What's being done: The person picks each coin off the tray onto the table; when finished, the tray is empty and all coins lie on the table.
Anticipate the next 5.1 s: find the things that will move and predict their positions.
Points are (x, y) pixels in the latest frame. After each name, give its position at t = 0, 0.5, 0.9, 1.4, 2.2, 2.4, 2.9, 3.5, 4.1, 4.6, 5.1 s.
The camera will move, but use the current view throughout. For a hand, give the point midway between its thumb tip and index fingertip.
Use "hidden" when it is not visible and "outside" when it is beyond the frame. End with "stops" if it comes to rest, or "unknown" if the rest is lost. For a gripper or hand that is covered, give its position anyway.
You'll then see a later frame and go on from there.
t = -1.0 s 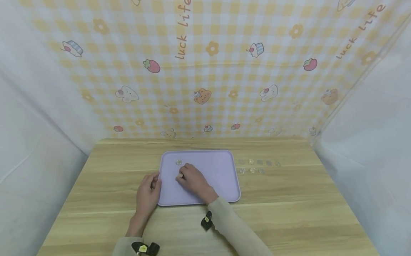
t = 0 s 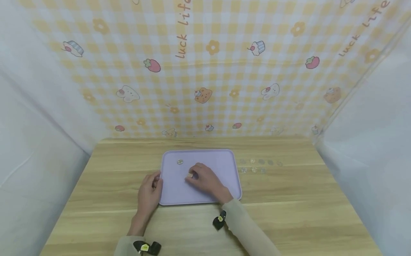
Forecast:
gold coin: (189, 176) (208, 173) (221, 173) (236, 170) (263, 169) (267, 170) (270, 170) (270, 170) hidden hidden hidden
right hand: (185, 178) (204, 175) (216, 173) (233, 170) (262, 170) (266, 171) (270, 171) (269, 170) (269, 170) (272, 168) (252, 161)

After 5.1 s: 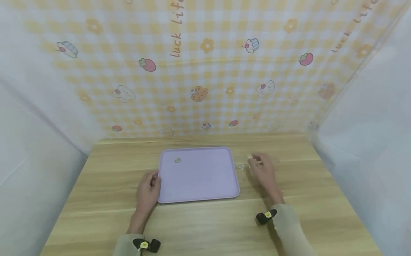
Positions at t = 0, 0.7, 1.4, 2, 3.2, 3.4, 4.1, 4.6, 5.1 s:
right hand: (249, 158) (214, 157) (196, 158) (182, 157) (175, 160) stops

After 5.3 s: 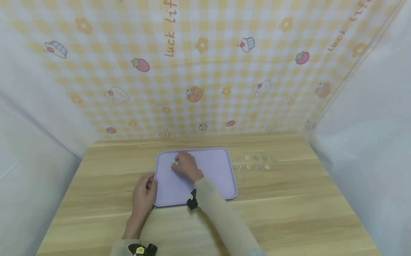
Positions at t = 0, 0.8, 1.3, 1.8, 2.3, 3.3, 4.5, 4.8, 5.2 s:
silver coin: (175, 162) (175, 162) (176, 164) (177, 164) (187, 161) (218, 160) (252, 161) (259, 163) (271, 164)
right hand: (172, 166) (170, 164) (172, 166) (173, 166) (183, 162) (213, 161) (251, 162) (258, 163) (270, 165)

